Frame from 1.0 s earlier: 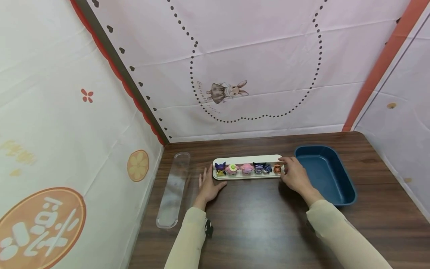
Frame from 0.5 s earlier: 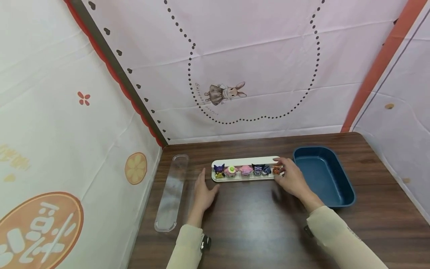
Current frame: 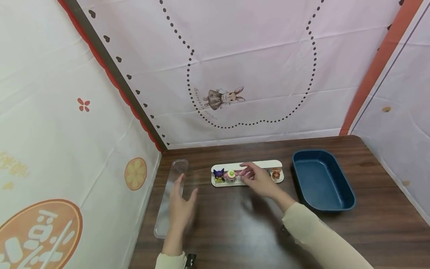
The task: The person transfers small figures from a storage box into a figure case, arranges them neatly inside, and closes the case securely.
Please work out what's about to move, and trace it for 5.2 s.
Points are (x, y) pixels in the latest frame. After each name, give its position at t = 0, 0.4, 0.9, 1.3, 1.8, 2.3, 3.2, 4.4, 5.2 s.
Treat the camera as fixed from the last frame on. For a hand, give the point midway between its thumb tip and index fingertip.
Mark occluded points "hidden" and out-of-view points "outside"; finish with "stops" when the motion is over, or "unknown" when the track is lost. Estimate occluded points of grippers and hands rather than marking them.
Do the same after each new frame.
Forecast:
clear plastic case cover: (170, 197) (170, 197) (170, 197) (173, 195) (173, 192) (175, 185) (212, 167) (243, 157) (246, 158)
left hand: (186, 182) (160, 198) (166, 208) (167, 212) (164, 210) (164, 201) (193, 184) (206, 160) (211, 160)
right hand: (238, 173) (207, 172) (189, 171) (184, 176) (183, 174) (189, 158) (233, 142) (281, 151) (281, 154)

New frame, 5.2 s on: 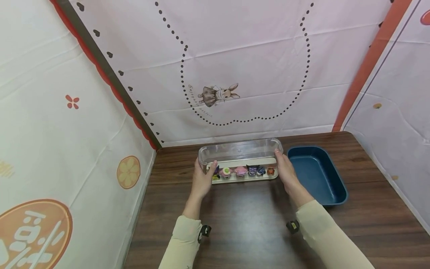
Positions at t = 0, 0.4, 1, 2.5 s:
clear plastic case cover: (241, 155) (241, 158) (241, 159) (242, 164)
left hand: (206, 158) (207, 160) (208, 161) (209, 167)

